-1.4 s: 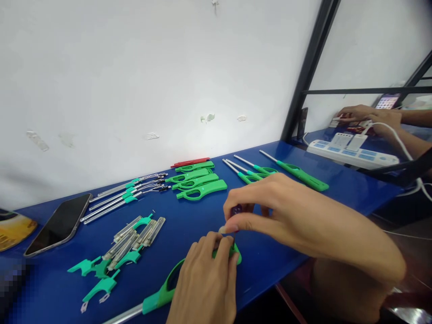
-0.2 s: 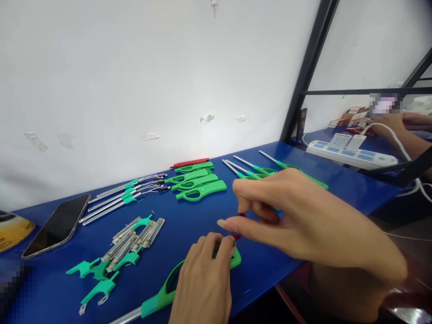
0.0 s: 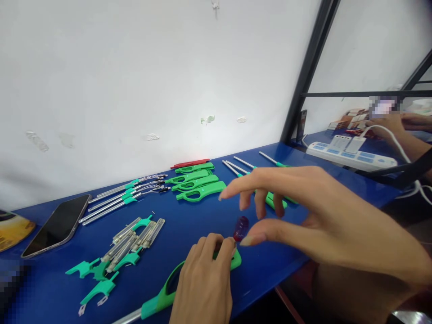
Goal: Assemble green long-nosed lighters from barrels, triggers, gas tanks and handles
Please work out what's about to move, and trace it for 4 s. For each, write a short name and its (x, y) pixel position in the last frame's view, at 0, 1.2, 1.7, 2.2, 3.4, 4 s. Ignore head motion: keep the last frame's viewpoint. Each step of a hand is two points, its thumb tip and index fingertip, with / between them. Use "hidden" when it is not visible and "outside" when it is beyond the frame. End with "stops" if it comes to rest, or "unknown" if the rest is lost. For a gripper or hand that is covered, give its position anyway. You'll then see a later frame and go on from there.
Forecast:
right hand: (234, 233)/(225, 207) (240, 226)/(225, 225) (245, 238)/(238, 237) (236, 229)/(241, 232) (237, 233)/(257, 226) (233, 246)/(236, 225)

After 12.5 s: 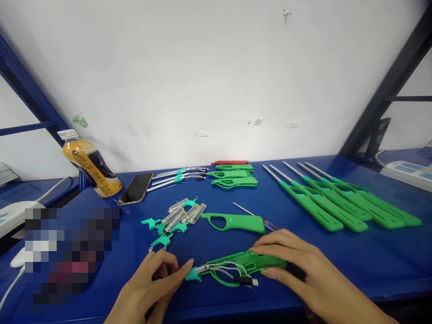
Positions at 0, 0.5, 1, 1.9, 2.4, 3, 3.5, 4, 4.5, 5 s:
right hand: (262, 269)/(250, 254) (247, 292)/(248, 276) (248, 259)/(245, 256) (250, 258)/(242, 255) (252, 254)/(245, 253) (249, 258)/(252, 262) (250, 254)/(250, 260) (254, 258)/(251, 263) stops

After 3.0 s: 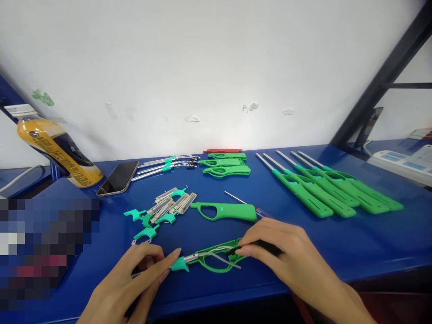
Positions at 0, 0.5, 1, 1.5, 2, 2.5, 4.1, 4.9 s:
metal barrel with teal collar and wires: (173, 265) (173, 265) (174, 265) (173, 266) (173, 266) (173, 266) (144, 277) (144, 277)
teal plastic trigger: (146, 232) (146, 232) (146, 232) (146, 232) (146, 232) (146, 232) (146, 232) (186, 247)
left hand: (161, 278)/(178, 248) (162, 277)/(179, 251) (163, 276)/(177, 253) (165, 275)/(178, 254) (165, 277)/(179, 255) (165, 277)/(178, 254) (135, 243)/(137, 226) unknown

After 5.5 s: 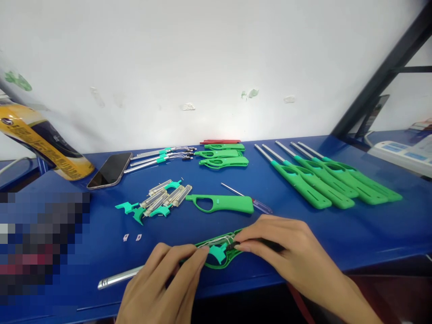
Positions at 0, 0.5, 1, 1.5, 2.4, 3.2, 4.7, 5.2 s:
left hand: (188, 264)/(206, 250) (193, 255)/(211, 241) (187, 255)/(215, 241) (187, 251)/(213, 240) (212, 261)/(218, 241) (210, 270)/(218, 242) (160, 234)/(168, 224) (128, 235)/(135, 231)
right hand: (239, 244)/(235, 245) (238, 246)/(233, 248) (239, 247)/(235, 248) (239, 249)/(236, 248) (239, 248)/(238, 254) (239, 251)/(242, 257) (237, 259)/(224, 236) (238, 248)/(225, 220)

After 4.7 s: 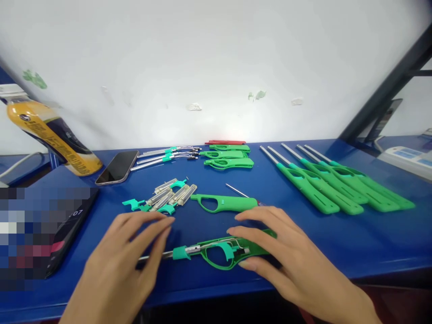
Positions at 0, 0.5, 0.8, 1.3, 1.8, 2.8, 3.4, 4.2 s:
clear gas tank: (188, 194) (188, 194) (188, 194) (188, 194) (188, 194) (179, 191) (182, 164) (179, 170)
small metal valve lever: (132, 233) (132, 233) (132, 233) (132, 233) (132, 233) hidden (151, 168) (157, 167)
left hand: (167, 232)/(175, 222) (135, 231)/(142, 227) (155, 222)/(160, 215) (160, 214)/(164, 216) (141, 210)/(145, 210) (138, 225)/(148, 236) (144, 165)/(149, 167) (153, 159)/(157, 166)
right hand: (243, 260)/(230, 237) (243, 249)/(231, 221) (243, 247)/(232, 220) (231, 213)/(211, 206) (188, 192)/(185, 195) (184, 183)/(184, 181) (186, 159)/(184, 157) (178, 163)/(185, 162)

